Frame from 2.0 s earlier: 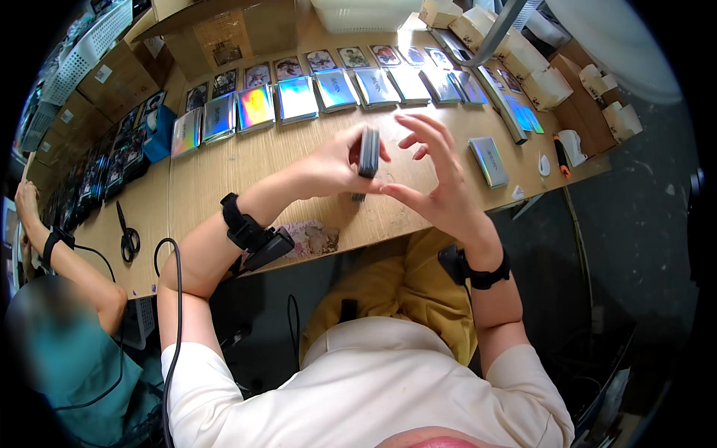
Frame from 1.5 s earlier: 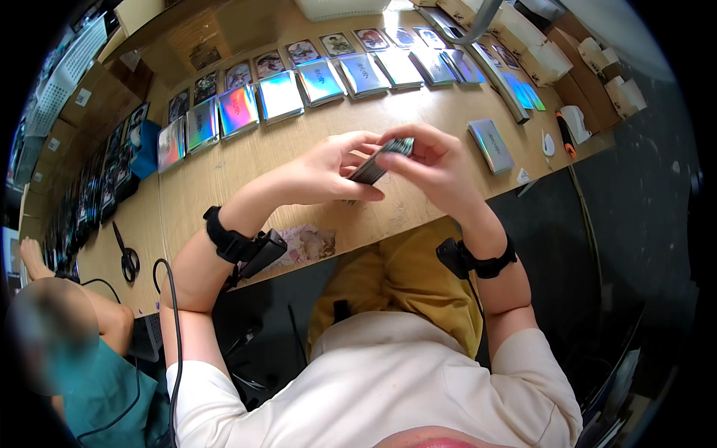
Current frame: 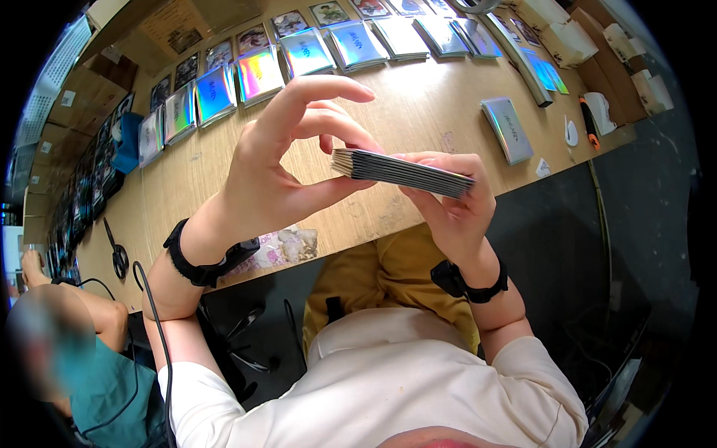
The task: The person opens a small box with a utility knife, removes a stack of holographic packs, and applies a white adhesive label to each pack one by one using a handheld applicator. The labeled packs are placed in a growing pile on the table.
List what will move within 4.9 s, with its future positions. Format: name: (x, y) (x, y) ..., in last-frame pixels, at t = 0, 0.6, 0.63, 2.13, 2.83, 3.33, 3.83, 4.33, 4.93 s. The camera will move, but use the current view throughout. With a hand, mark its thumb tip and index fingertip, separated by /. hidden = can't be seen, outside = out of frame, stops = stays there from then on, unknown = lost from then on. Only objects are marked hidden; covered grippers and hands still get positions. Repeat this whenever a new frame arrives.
stack of holographic packs: (401, 172) (375, 184) (379, 179) (419, 143) (428, 143) (432, 139) (421, 144) stops
white plastic letter opener: (571, 133) (571, 133) (571, 133) (571, 133) (571, 133) (569, 132) (587, 145) (382, 234) (350, 231)
holographic foil pack: hidden hidden hidden hidden hidden (425, 134) (320, 156) (274, 228) (266, 229)
left hand: (368, 181)/(367, 102) (339, 191)/(357, 136) (339, 187)/(352, 124) (407, 176)/(417, 116) (411, 174)/(419, 114) (423, 162)/(415, 113) (328, 157)/(327, 113) (272, 223)/(266, 178) (265, 229)/(254, 180)
right hand: (402, 185)/(423, 163) (399, 194)/(402, 176) (401, 191)/(405, 175) (456, 165)/(469, 122) (584, 128)/(591, 127) (556, 126)/(566, 125) (573, 140)/(571, 118) (383, 217)/(372, 170) (358, 219)/(344, 175)

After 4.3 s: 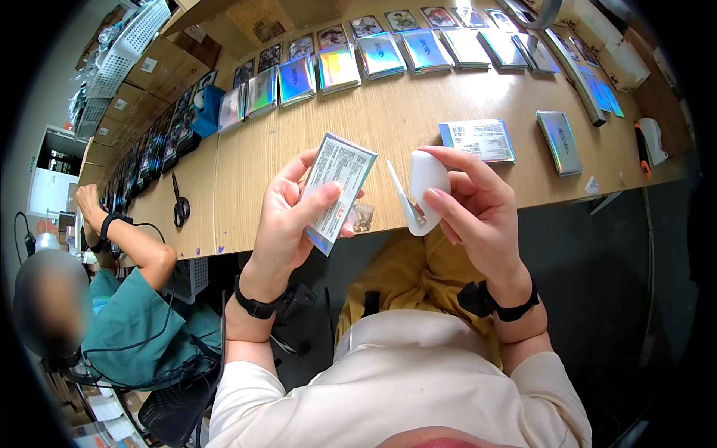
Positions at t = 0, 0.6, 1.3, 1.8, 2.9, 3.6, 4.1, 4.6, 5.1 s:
white plastic letter opener: (423, 193) (398, 187) (390, 185) (389, 184) (401, 177) (494, 163) (538, 182) (553, 195) (549, 192)
holographic foil pack: (335, 192) (325, 191) (317, 190) (318, 188) (368, 219) (283, 179) stops
holographic foil pack: (477, 140) (477, 140) (477, 140) (477, 140) (477, 140) (477, 140) (477, 140) (488, 141) (428, 143)
left hand: (334, 184)/(335, 151) (327, 190)/(324, 151) (318, 191)/(314, 153) (319, 190)/(316, 152) (371, 236)/(373, 192) (287, 171)/(286, 159) (380, 185)/(385, 129) (469, 164)/(485, 125) (444, 169)/(435, 101)
right hand: (431, 193)/(426, 152) (410, 192)/(402, 153) (407, 194)/(397, 155) (405, 193)/(396, 154) (415, 178)/(414, 171) (507, 167)/(508, 154) (535, 182)/(537, 171) (544, 194)/(545, 186) (534, 191)/(538, 171)

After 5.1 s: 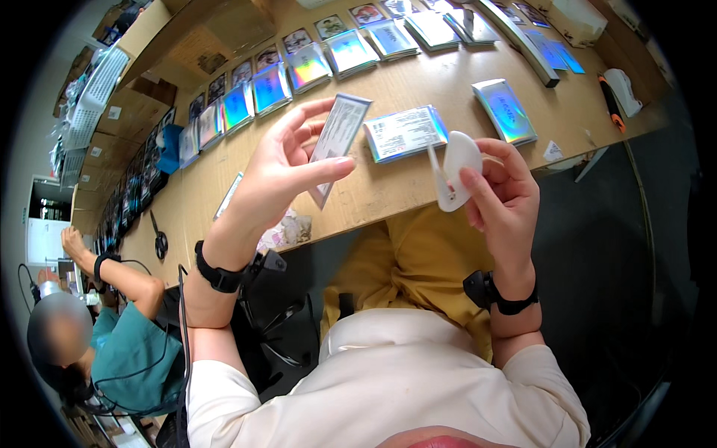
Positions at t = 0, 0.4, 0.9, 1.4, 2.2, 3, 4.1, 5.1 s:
white plastic letter opener: (457, 170) (356, 184) (337, 190) (346, 192) (340, 197) (428, 161) (487, 145) (348, 208)
holographic foil pack: (338, 147) (291, 198) (277, 202) (275, 207) (337, 246) (233, 206) stops
holographic foil pack: (406, 132) (406, 132) (406, 132) (406, 132) (406, 132) (406, 132) (402, 118) (287, 218)
left hand: (353, 169)/(346, 103) (300, 220)/(295, 150) (290, 229)/(274, 155) (276, 216)/(257, 156) (326, 258)/(328, 246) (232, 210)/(219, 183) (406, 145)/(387, 103) (281, 234)/(289, 191)
right hand: (465, 170)/(468, 148) (364, 185)/(367, 149) (342, 191)/(345, 159) (355, 191)/(346, 160) (353, 193)/(339, 166) (438, 157)/(440, 129) (496, 146)/(499, 126) (358, 211)/(356, 170)

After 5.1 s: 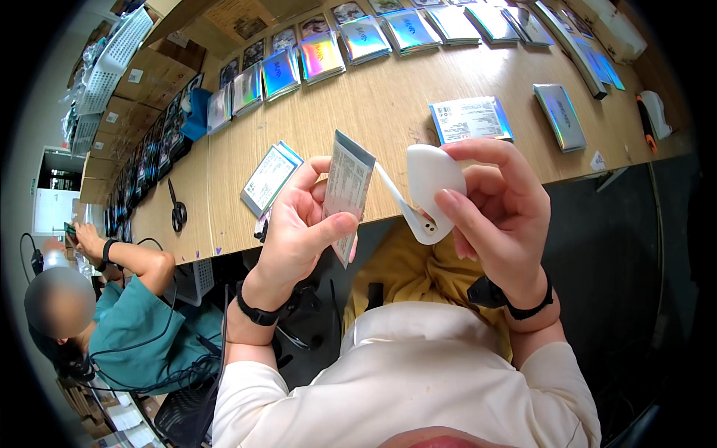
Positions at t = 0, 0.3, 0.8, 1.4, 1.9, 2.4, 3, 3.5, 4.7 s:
white plastic letter opener: (432, 192) (428, 190) (428, 192) (429, 191) (432, 188) (427, 192) (425, 176) (507, 141) (557, 164)
holographic foil pack: (347, 195) (341, 195) (341, 194) (328, 181) (327, 185) (334, 188) (394, 232) (253, 180) (262, 186)
left hand: (350, 213)/(348, 166) (348, 214)/(343, 165) (347, 213)/(338, 162) (356, 224)/(310, 149) (353, 221)/(308, 153) (354, 217)/(319, 159) (395, 258)/(385, 201) (274, 203)/(239, 153) (469, 141)/(462, 98)
right hand: (443, 196)/(444, 151) (440, 194)/(441, 149) (437, 196)/(441, 153) (438, 196)/(440, 161) (442, 194)/(442, 156) (444, 196)/(439, 162) (445, 175)/(434, 145) (522, 139)/(522, 112) (571, 166)/(569, 150)

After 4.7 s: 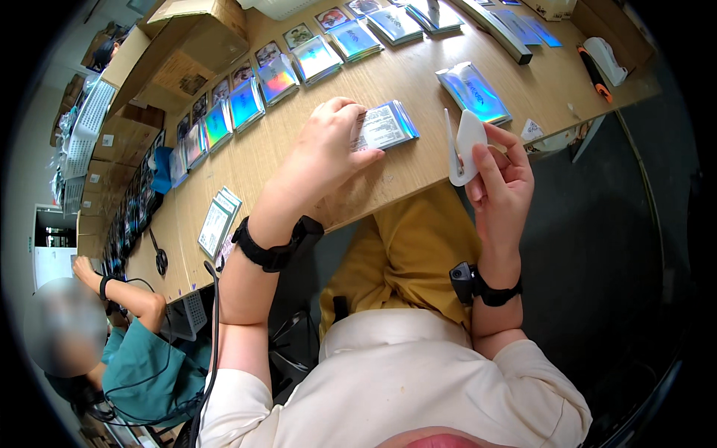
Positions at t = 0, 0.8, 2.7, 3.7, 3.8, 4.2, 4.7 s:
white plastic letter opener: (466, 147) (316, 201) (339, 149) (457, 129) (459, 133) (454, 134) (344, 187)
holographic foil pack: (378, 125) (262, 212) (210, 225) (213, 233) stops
holographic foil pack: hidden (389, 125) (389, 125) (389, 125) (387, 126) (365, 119) (298, 193)
left hand: (377, 150)/(363, 111) (278, 231)/(254, 179) (223, 239)/(197, 210) (375, 155)/(361, 110) (374, 153)/(365, 111) (360, 148)/(345, 101) (295, 225)/(287, 169)
right hand: (481, 145)/(480, 127) (326, 201)/(317, 164) (347, 148)/(345, 114) (468, 127)/(472, 105) (471, 130)/(474, 109) (467, 134)/(469, 111) (357, 187)/(352, 149)

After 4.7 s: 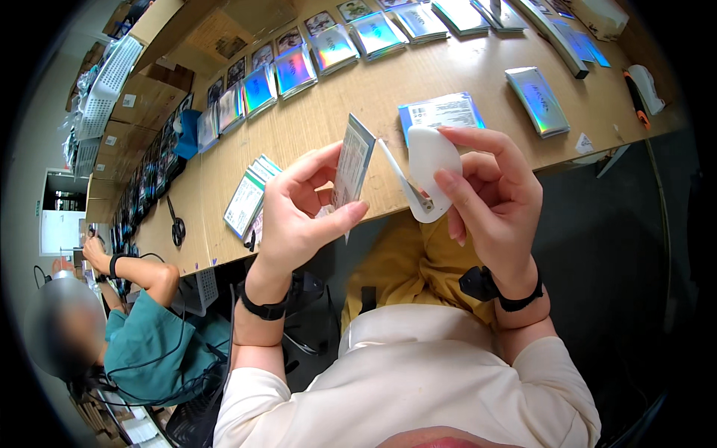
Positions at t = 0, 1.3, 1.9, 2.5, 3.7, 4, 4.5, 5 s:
white plastic letter opener: (430, 171) (379, 185) (382, 190) (429, 127) (538, 135) (540, 140) (432, 172) (360, 180)
holographic foil pack: (352, 170) (322, 182) (318, 178) (382, 236) (241, 202) stops
holographic foil pack: (441, 113) (441, 113) (441, 113) (441, 113) (451, 115) (451, 113) (347, 174) (309, 188)
left hand: (359, 205)/(352, 142) (331, 213)/(302, 155) (328, 211)/(289, 155) (360, 255)/(356, 200) (441, 139)/(443, 90) (436, 138)/(439, 88) (357, 200)/(345, 139) (323, 213)/(303, 159)
right hand: (445, 173)/(445, 132) (391, 188)/(387, 147) (396, 192)/(388, 152) (436, 134)/(442, 91) (547, 138)/(553, 115) (550, 142)/(556, 121) (444, 176)/(447, 132) (373, 184)/(367, 141)

